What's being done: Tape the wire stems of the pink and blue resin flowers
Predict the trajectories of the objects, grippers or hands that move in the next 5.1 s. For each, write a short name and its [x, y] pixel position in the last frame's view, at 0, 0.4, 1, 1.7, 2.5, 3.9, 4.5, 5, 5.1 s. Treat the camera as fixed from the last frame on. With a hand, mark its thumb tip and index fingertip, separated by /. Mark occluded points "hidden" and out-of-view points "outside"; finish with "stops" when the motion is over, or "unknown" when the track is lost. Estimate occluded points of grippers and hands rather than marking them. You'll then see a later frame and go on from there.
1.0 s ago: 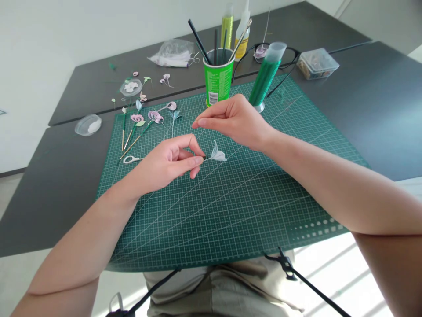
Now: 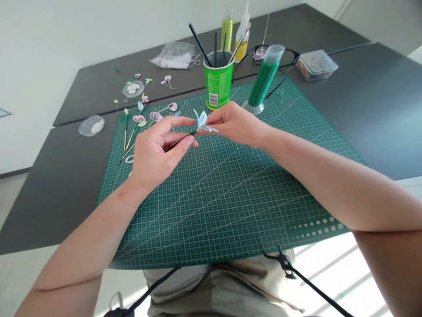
pale blue flower on a black stick: [197, 129] [196, 125] [194, 125] [189, 123] [199, 135] [192, 121] [188, 125] [199, 139] [204, 145]
left hand: [193, 138]/[194, 127] [193, 135]/[194, 133] [192, 135]/[192, 132] [190, 134]/[190, 130] [197, 144]/[194, 142] [191, 130]/[183, 132] [190, 134]/[181, 135] [201, 150]/[192, 147] [203, 155]/[195, 151]
right hand: [192, 134]/[202, 137] [203, 116]/[207, 115] [195, 124]/[199, 130] [193, 114]/[193, 109] [190, 121]/[196, 132] [195, 125]/[200, 131] [204, 135]/[210, 144] [202, 134]/[208, 144] [197, 126]/[201, 137]

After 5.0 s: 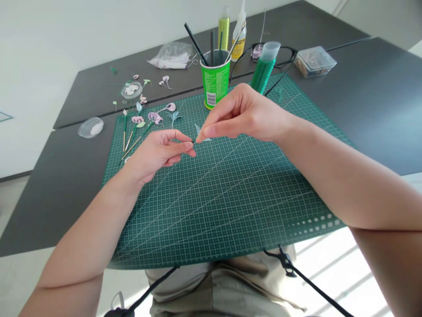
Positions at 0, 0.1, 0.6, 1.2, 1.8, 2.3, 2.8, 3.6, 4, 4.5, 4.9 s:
pale blue flower on a black stick: [196, 139] [201, 145] [205, 147] [204, 142] [203, 142] [208, 144] [200, 134] [186, 120] [188, 123] [183, 135] [182, 137]
left hand: [198, 149]/[190, 147] [201, 154]/[193, 151] [203, 156]/[194, 152] [201, 151]/[192, 151] [200, 151]/[195, 149] [197, 149]/[201, 154] [193, 142]/[193, 132] [188, 128]/[189, 126] [191, 133]/[187, 119] [175, 107]/[195, 131] [180, 107]/[195, 137]
right hand: [197, 134]/[204, 143] [193, 126]/[198, 137] [192, 126]/[190, 130] [197, 122]/[195, 130] [196, 118]/[194, 124] [198, 108]/[190, 116] [192, 120]/[197, 128] [187, 125]/[189, 130] [179, 124]/[195, 128] [177, 129]/[190, 135] [177, 133]/[189, 141]

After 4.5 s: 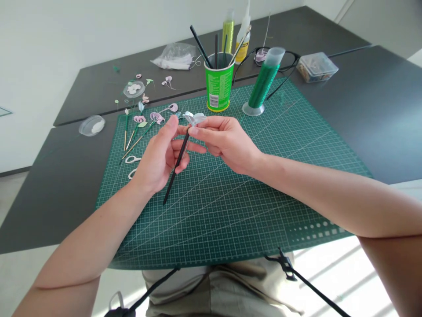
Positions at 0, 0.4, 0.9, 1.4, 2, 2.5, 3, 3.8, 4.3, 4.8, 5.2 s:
pale blue flower on a black stick: [187, 137] [186, 139] [189, 136] [188, 137] [183, 122] [191, 130] [196, 133] [218, 165] [211, 153] [206, 147] [206, 147]
left hand: [180, 108]/[198, 133] [184, 109]/[198, 139] [194, 131]/[194, 138] [197, 123]/[195, 135] [190, 123]/[188, 131] [195, 133]/[193, 140] [199, 138]/[193, 145] [215, 169]/[207, 174] [206, 162]/[202, 163] [205, 158]/[197, 155] [204, 157]/[196, 154]
right hand: [182, 130]/[194, 136] [182, 134]/[193, 143] [185, 128]/[198, 135] [184, 130]/[196, 136] [191, 131]/[196, 140] [193, 121]/[203, 128] [204, 135]/[218, 145] [195, 121]/[197, 132] [199, 130]/[198, 134] unknown

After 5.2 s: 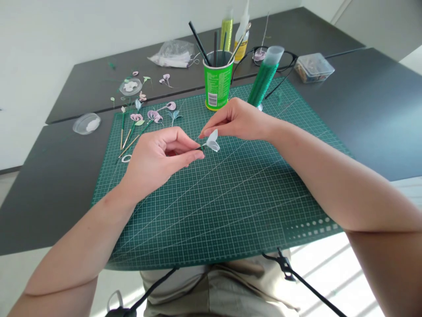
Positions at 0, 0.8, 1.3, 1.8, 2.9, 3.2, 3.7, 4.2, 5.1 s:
pale blue flower on a black stick: [205, 145] [210, 152] [188, 123] [185, 120] [182, 120] [185, 124] [210, 157] [212, 158] [178, 117]
left hand: [203, 156]/[195, 152] [205, 156]/[202, 161] [190, 132]/[185, 125] [191, 129]/[186, 131] [184, 131]/[184, 129] [188, 135]/[187, 133] [209, 164]/[201, 163] [211, 167]/[201, 163] [184, 126]/[177, 122]
right hand: [202, 138]/[204, 139] [198, 130]/[197, 132] [204, 151]/[202, 152] [213, 107]/[207, 100] [196, 133]/[198, 137] [194, 135]/[200, 141] [199, 110]/[200, 114] [198, 116]/[198, 119] [197, 141]/[200, 140]

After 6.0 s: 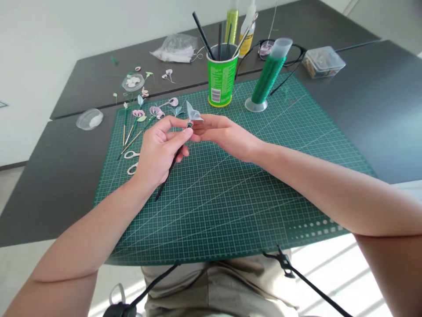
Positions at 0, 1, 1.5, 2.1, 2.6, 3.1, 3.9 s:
pale blue flower on a black stick: [191, 123] [187, 121] [191, 124] [205, 145] [213, 153] [212, 148] [166, 100]
left hand: [197, 129]/[187, 129] [189, 130]/[185, 129] [191, 133]/[191, 131] [203, 151]/[204, 152] [209, 159]/[210, 160] [205, 155]/[207, 157] [174, 109]/[171, 112]
right hand: [198, 139]/[189, 131] [188, 128]/[194, 135] [194, 131]/[195, 139] [202, 110]/[199, 117] [200, 113]/[195, 118] [201, 109]/[199, 113] [205, 118]/[210, 114]

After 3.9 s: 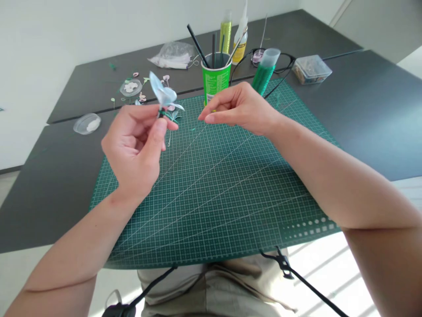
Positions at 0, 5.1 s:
left hand: [169, 116]/[167, 118] [160, 115]/[161, 112]

